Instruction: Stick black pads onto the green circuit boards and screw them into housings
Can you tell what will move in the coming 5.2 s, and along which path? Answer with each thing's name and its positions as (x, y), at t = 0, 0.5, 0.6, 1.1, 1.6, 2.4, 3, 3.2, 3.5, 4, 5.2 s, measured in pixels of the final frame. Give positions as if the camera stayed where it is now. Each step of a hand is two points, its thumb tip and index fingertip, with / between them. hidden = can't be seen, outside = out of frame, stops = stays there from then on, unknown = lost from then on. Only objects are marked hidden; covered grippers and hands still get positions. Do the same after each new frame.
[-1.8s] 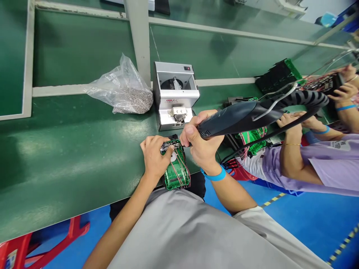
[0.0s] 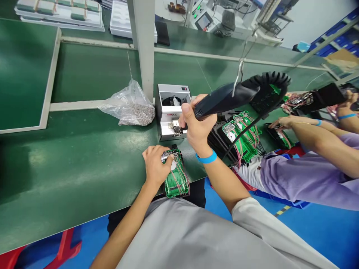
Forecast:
black electric screwdriver: (224, 99) (223, 102) (222, 103) (208, 130) (199, 132) (210, 133) (218, 134) (213, 135) (211, 134) (210, 137) (188, 144)
left hand: (172, 154)/(170, 152) (172, 154)/(170, 151) (172, 154)/(170, 151) (169, 156)/(169, 153) (169, 156)/(169, 153) (168, 156)/(167, 156) (172, 154)/(170, 151) (171, 155)/(170, 152) (172, 155)/(170, 151) (172, 155)/(170, 152) (164, 178)/(156, 162)
right hand: (183, 104)/(191, 107) (180, 104)/(192, 107) (179, 107)/(191, 108) (164, 143)/(177, 136) (159, 144)/(171, 139) unknown

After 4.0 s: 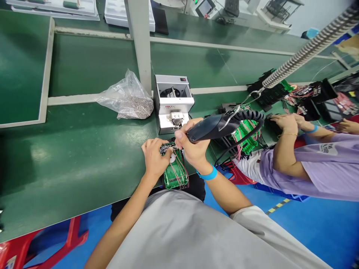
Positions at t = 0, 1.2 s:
black electric screwdriver: (209, 129) (187, 137)
left hand: (171, 148)/(169, 145) (162, 170)/(155, 155)
right hand: (175, 134)/(183, 132) (179, 169)/(179, 152)

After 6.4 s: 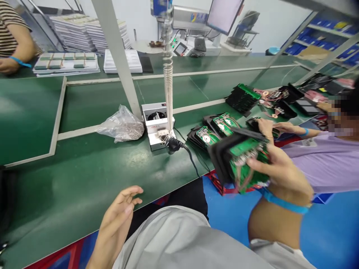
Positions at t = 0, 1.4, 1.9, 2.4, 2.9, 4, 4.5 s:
black electric screwdriver: (173, 144) (173, 144) (173, 144) (173, 144) (175, 144) (186, 128) (181, 132)
green circuit board in black housing: (244, 161) (167, 175) stops
left hand: (131, 201)/(138, 189) (160, 161)/(159, 156) (160, 160)/(159, 156) (162, 157)/(159, 157) stops
right hand: (242, 160)/(239, 153) (168, 161)/(168, 154) (167, 160)/(166, 155) (167, 160)/(166, 154) (162, 149)/(167, 137) (158, 134)/(171, 132) (157, 138)/(169, 137)

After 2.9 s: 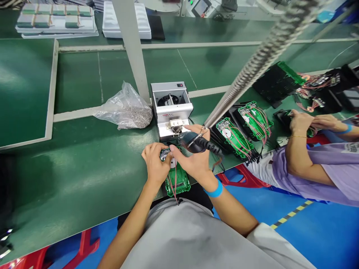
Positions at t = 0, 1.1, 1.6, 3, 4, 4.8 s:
black electric screwdriver: (194, 141) (227, 129) (212, 132) (236, 95) (190, 129) (187, 131)
right hand: (175, 145)/(182, 131) (177, 132)/(193, 129) (174, 136)/(188, 133) (183, 99)/(200, 102) (150, 143)/(168, 135) (149, 142)/(165, 136)

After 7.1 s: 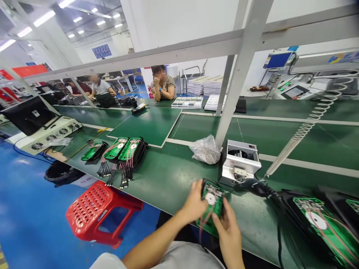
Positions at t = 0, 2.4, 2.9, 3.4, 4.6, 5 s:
green circuit board in black housing: (211, 205) hidden hidden hidden (159, 156) (159, 156)
green circuit board in black housing: (323, 226) (358, 235) (243, 207) (221, 206) (224, 217) (225, 218)
right hand: (214, 215)/(223, 200) (346, 226)/outside outside/(245, 214) (221, 200)/(232, 196) (233, 201)/(232, 194) (236, 187)/(246, 181)

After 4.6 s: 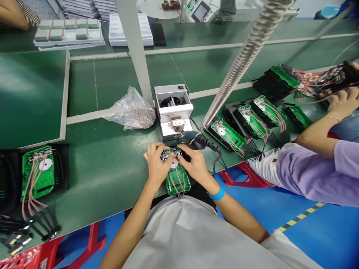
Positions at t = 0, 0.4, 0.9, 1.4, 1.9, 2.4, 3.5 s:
black electric screwdriver: (194, 140) (193, 141) (235, 94) (206, 112) (198, 132) (195, 131) (220, 97)
right hand: (179, 156)/(177, 148) (177, 145)/(184, 133) (194, 96)/(202, 103) (179, 113)/(190, 116) (176, 132)/(188, 133) (174, 133)/(186, 134) (182, 96)/(194, 102)

